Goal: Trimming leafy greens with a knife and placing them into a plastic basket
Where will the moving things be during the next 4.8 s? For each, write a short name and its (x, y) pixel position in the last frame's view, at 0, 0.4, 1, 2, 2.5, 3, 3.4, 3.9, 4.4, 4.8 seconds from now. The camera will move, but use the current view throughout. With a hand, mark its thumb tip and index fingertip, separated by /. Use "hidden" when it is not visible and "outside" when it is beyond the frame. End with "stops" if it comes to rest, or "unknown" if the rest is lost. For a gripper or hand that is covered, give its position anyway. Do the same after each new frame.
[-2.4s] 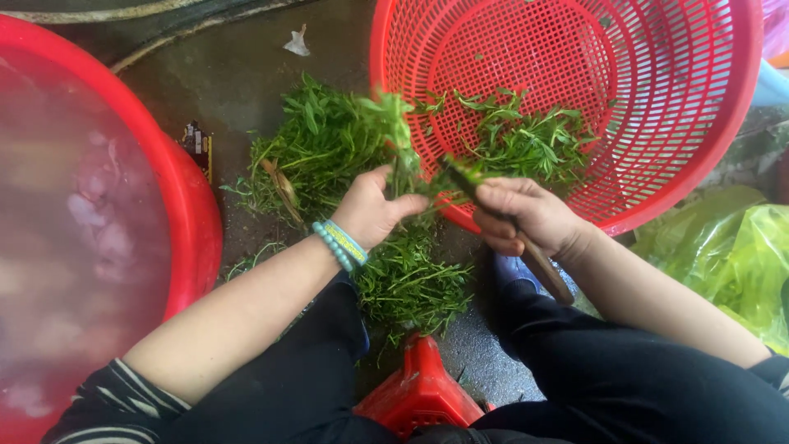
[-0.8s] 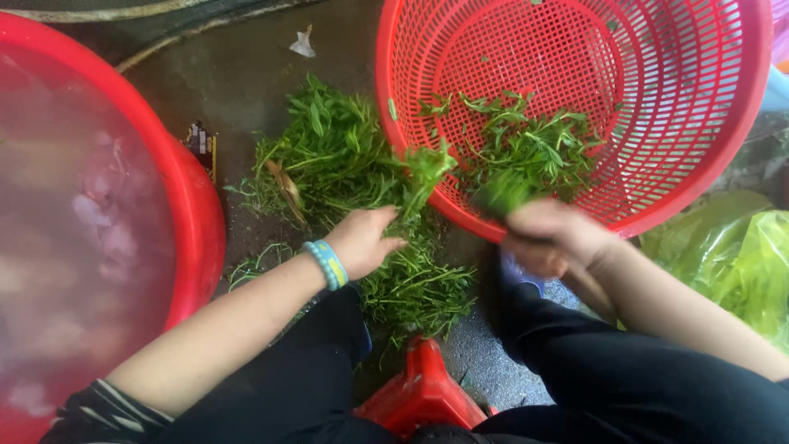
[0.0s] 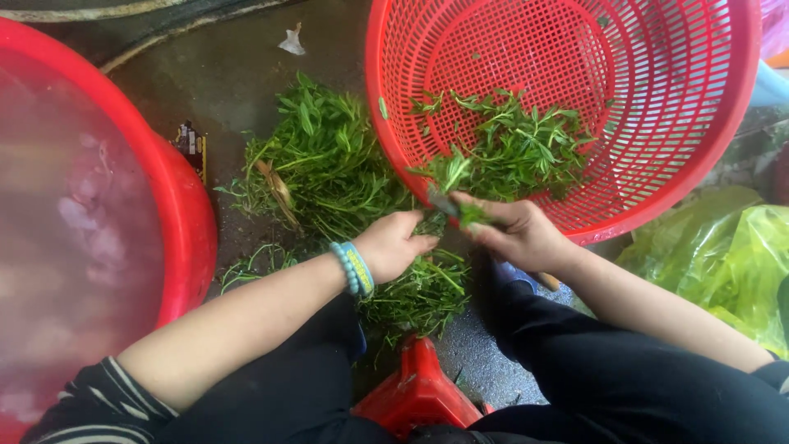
knife with wooden handle: (493, 237) (531, 245) (515, 262) (528, 230) (508, 260) (539, 217) (538, 233) (536, 272) (529, 258) (529, 259)
leafy green sprig: (441, 191) (450, 191) (476, 205) hidden hidden hidden hidden hidden hidden hidden
leafy green sprig: hidden hidden hidden (348, 147) (453, 191) hidden hidden hidden hidden hidden
leafy green stalks: hidden hidden hidden hidden hidden hidden hidden hidden (374, 209) (349, 162)
left hand: (438, 240)/(434, 229) (407, 237)/(416, 227) (428, 243)/(432, 249) (338, 184)/(337, 172) (425, 230)/(427, 225) (429, 267)/(427, 269) (429, 242)/(425, 237) (389, 342)/(400, 311) (330, 206)/(332, 205) (305, 180)/(310, 166)
right hand: (467, 232)/(455, 212) (520, 209)/(499, 227) (461, 222)/(484, 250) (510, 169)/(496, 192) (464, 233)/(464, 239) (526, 152)/(513, 178) (520, 177)/(505, 199) (480, 232)/(491, 254) (487, 211)/(475, 227) (485, 209)/(472, 225)

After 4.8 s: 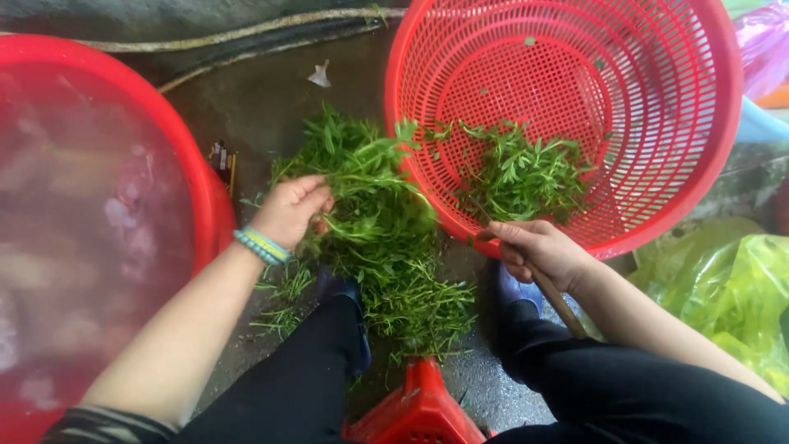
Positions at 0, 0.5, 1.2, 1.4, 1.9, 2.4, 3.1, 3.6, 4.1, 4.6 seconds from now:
knife with wooden handle: (533, 271) (500, 238) (496, 254) (492, 254) (502, 232) (476, 258) (482, 249) (489, 231) (511, 243) (498, 236)
leafy green stalks: (367, 179) (423, 189) (451, 220) (459, 217) (396, 187) (420, 191) (419, 175) (422, 165) (429, 174) (451, 175)
left hand: (327, 193)/(332, 182) (396, 216)/(403, 204) (420, 253)/(432, 237) (420, 256)/(433, 241) (388, 206)/(392, 196) (418, 229)/(419, 218) (409, 215)/(412, 199) (418, 210)/(426, 187) (421, 210)/(425, 197) (434, 213)/(441, 204)
right hand: (491, 223)/(479, 240) (493, 179)/(477, 216) (458, 197)/(456, 220) (451, 205)/(449, 218) (471, 225)/(467, 228) (415, 237)/(420, 243) (459, 219)/(450, 233) (477, 215)/(471, 201) (484, 226)/(467, 203) (466, 196)/(468, 209)

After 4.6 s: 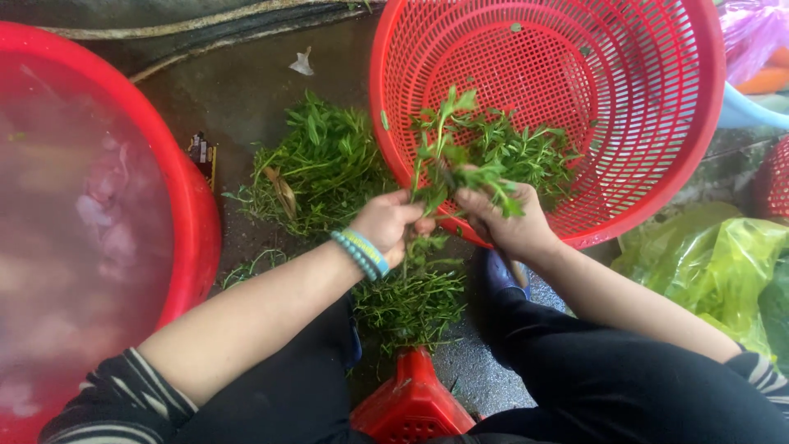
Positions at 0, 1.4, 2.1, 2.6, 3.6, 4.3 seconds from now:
knife with wooden handle: (489, 228) (527, 212) (526, 225) (509, 242) (513, 215) (533, 219)
leafy green stalks: (441, 166) (475, 309) hidden hidden hidden hidden
leafy green sprig: hidden hidden hidden (413, 169) (480, 215) hidden
left hand: (424, 205)/(431, 196) (451, 302)/(467, 304) (342, 223)/(343, 224) (389, 212)/(391, 209) (462, 233)/(470, 238) (401, 312)/(402, 288)
right hand: (457, 188)/(459, 201) (516, 149)/(515, 174) (518, 166)/(515, 196) (488, 228)/(461, 230) (509, 140)/(504, 169) (532, 160)/(513, 182)

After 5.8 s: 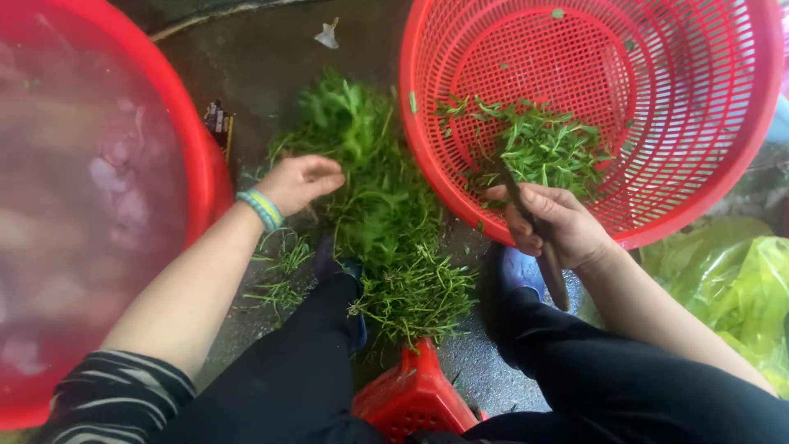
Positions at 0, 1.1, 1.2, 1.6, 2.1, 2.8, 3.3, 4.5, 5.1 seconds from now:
knife with wooden handle: (533, 232) (515, 249) (515, 253) (506, 260) (538, 224) (512, 249) (526, 215) (518, 227) (525, 232)
leafy green sprig: hidden hidden hidden hidden hidden (455, 195) (466, 304) hidden hidden
leafy green stalks: hidden hidden hidden hidden hidden hidden hidden (414, 114) (466, 170)
left hand: (348, 183)/(338, 167) (450, 221)/(442, 204) (461, 229)/(456, 212) (477, 246)/(469, 230) (384, 238)/(396, 236) (435, 232)/(430, 221) (450, 307)/(457, 286) (400, 150)/(405, 142) (448, 211)/(449, 194)
right hand: (523, 190)/(495, 192) (488, 239)/(459, 214) (480, 234)/(459, 214) (476, 211)/(481, 221) (535, 162)/(513, 187) (483, 230)/(455, 208) (522, 147)/(519, 176) (512, 181)/(480, 189) (511, 201)/(490, 171)

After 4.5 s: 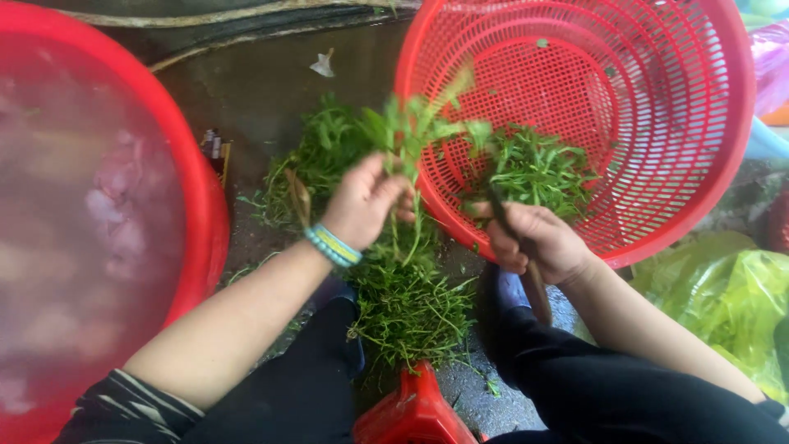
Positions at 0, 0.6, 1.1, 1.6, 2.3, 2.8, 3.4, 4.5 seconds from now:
knife with wooden handle: (518, 249) (525, 254) (533, 227) (518, 264) (523, 259) (527, 243) (528, 273) (543, 246)
leafy green stalks: (413, 142) (464, 194) (457, 199) (462, 197) (470, 282) (465, 359) hidden hidden
left hand: (400, 176)/(405, 168) (448, 233)/(448, 216) (464, 231)/(459, 226) (467, 227)/(466, 222) (463, 279)/(463, 284) (446, 370)/(467, 359) (436, 253)/(431, 247) (334, 196)/(327, 170)
right hand: (510, 204)/(479, 213) (510, 224)/(488, 194) (537, 166)/(521, 198) (485, 216)/(479, 230) (499, 219)/(483, 216) (518, 179)/(516, 198) (489, 227)/(471, 229) (539, 183)/(523, 205)

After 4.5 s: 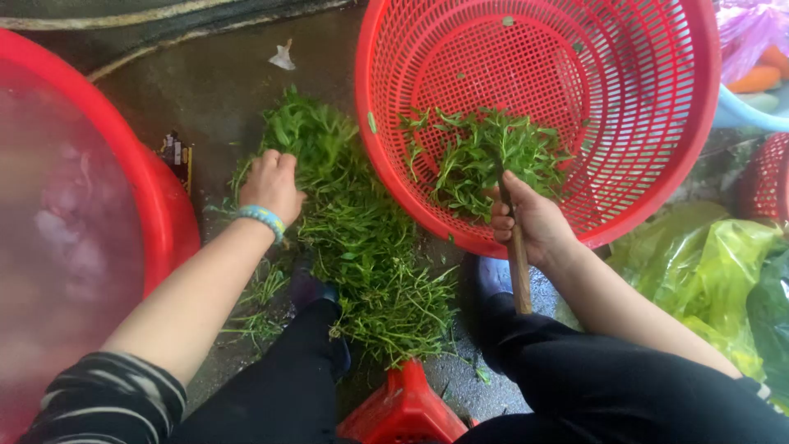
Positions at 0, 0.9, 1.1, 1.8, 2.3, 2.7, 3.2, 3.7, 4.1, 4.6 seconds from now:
knife with wooden handle: (513, 234) (498, 227) (498, 230) (479, 229) (473, 227) (490, 229) (479, 230) (487, 224) (509, 221) (477, 257)
bunch of leafy greens: (302, 148) (384, 145) (407, 173) (400, 191) (390, 193) (385, 178) (379, 180) (390, 175) (368, 170) (400, 181)
left hand: (301, 197)/(290, 171) (384, 169)/(383, 146) (413, 206)/(409, 185) (415, 241)/(403, 211) (421, 238)/(420, 220) (407, 217)/(399, 202) (401, 214)/(392, 201) (403, 227)/(393, 218) (389, 216)/(377, 210) (416, 230)/(401, 219)
right hand: (504, 171)/(491, 194) (489, 172)/(469, 183) (465, 192)/(461, 208) (446, 225)/(452, 207) (439, 207)/(447, 209) (463, 192)/(461, 191) (444, 211)/(456, 210) (452, 208)/(463, 199) (484, 198)/(479, 209) (457, 227)/(435, 219)

